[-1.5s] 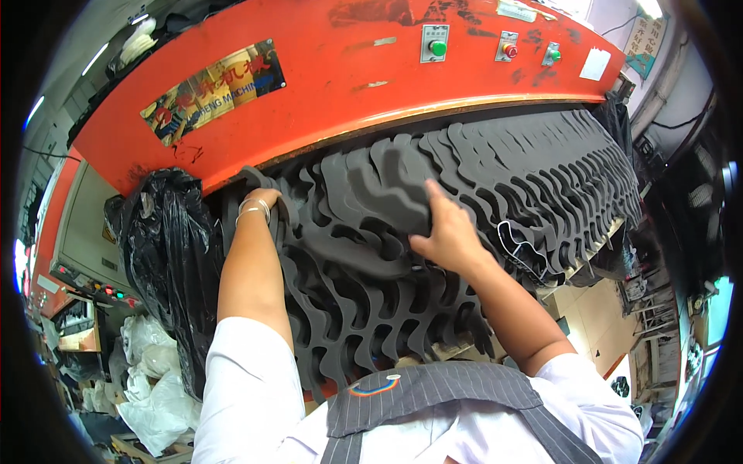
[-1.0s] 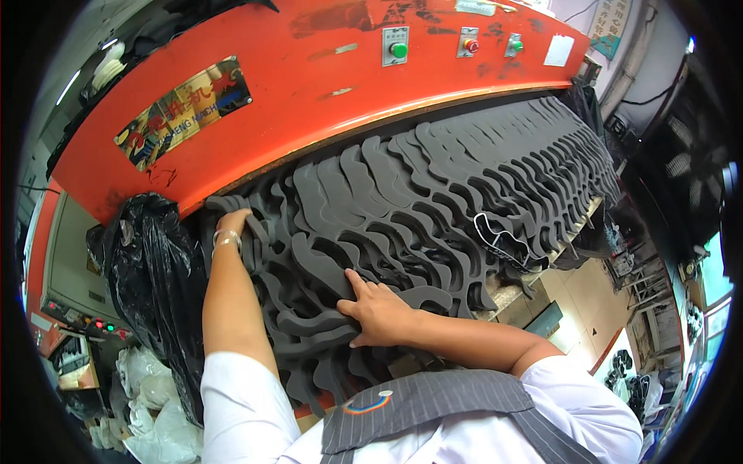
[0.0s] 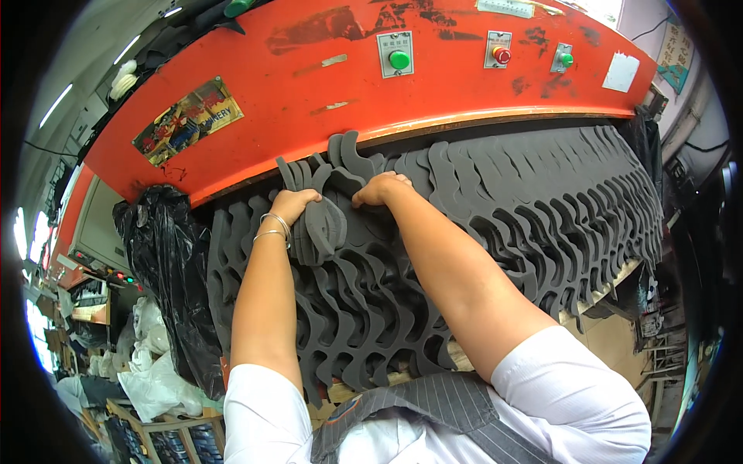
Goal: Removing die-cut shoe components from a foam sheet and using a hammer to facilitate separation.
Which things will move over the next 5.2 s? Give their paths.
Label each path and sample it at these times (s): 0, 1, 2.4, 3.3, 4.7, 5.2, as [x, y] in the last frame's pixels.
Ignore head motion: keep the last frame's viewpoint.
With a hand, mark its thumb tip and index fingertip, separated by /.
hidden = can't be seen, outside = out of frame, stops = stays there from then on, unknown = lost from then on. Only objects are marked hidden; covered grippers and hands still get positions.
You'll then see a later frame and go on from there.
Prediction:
bundle of curved gray foam pieces: [311, 211] [330, 210] [291, 234] [339, 206] [309, 244] [308, 260]
bundle of curved gray foam pieces: [352, 168] [371, 170] [371, 174] [433, 187] [507, 205] [562, 297]
left hand: [316, 193]/[312, 200] [334, 198]/[325, 200] [298, 233]/[292, 219] [345, 189]/[342, 195] [316, 236]/[308, 217] [309, 254]/[301, 241]
right hand: [354, 210]/[388, 172] [371, 200]/[401, 171] [361, 190]/[381, 185] [417, 183]/[422, 181] [495, 213]/[488, 188] [617, 361]/[616, 212]

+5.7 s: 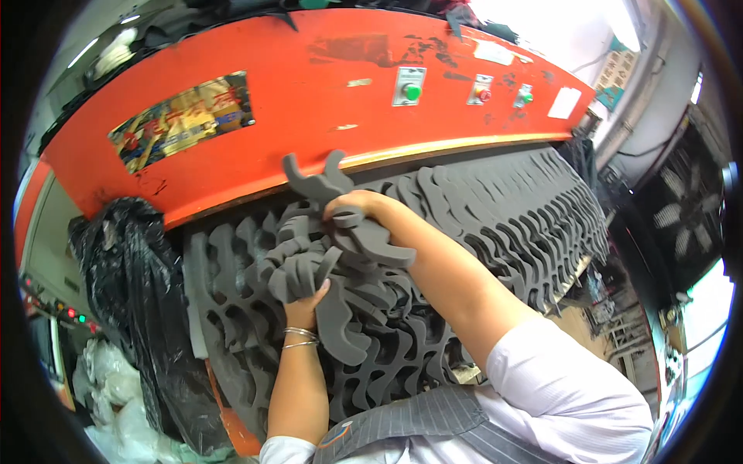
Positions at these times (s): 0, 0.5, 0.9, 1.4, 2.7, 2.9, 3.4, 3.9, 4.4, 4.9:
bundle of curved gray foam pieces: [311, 284] [270, 283] [314, 271] [427, 185] [577, 172] [580, 191] hidden hidden hidden hidden
bundle of curved gray foam pieces: [346, 211] [296, 218] [437, 168] [655, 283] [623, 238] [611, 216] [588, 188] hidden hidden hidden
curved metal cutting die: [458, 292] [458, 292] [458, 292] [458, 292] hidden hidden hidden hidden [488, 290] [498, 1]
left hand: [322, 285]/[303, 268] [291, 267]/[286, 258] [308, 252]/[310, 241] [431, 175]/[414, 139] [586, 178]/[566, 171] [585, 207]/[573, 201] [615, 207]/[613, 205] [537, 269]/[532, 277] [527, 280]/[503, 274] [517, 15]/[529, 4]
right hand: [324, 223]/[320, 225] [309, 207]/[310, 215] [452, 144]/[442, 137] [667, 287]/[664, 273] [632, 234]/[624, 230] [617, 207]/[608, 204] [590, 192]/[588, 192] [595, 192]/[594, 194] [611, 169]/[609, 166] [590, 161]/[587, 158]

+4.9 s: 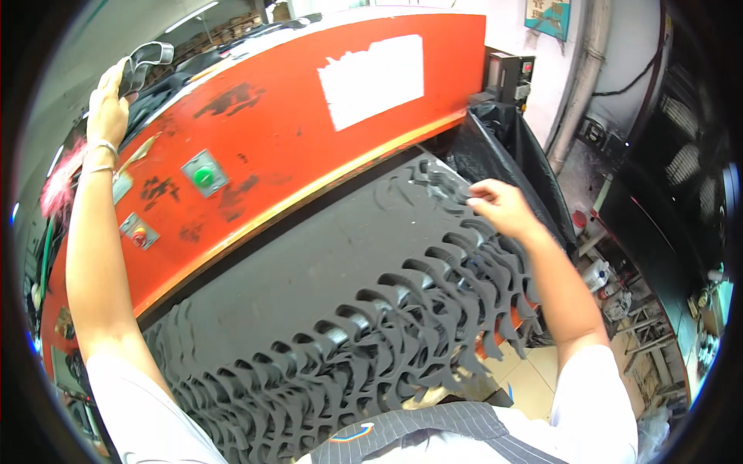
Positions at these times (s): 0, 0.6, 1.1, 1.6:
small stack of curved gray foam pieces: [447, 189] [447, 189] [490, 182] [401, 221]
left hand: [123, 96]/[124, 60] [219, 159]/[214, 153] [306, 268]/[291, 269] [313, 256]/[290, 267]
right hand: [469, 206]/[469, 193] [417, 193]/[422, 189] [507, 182]/[499, 168] [393, 215]/[412, 199]

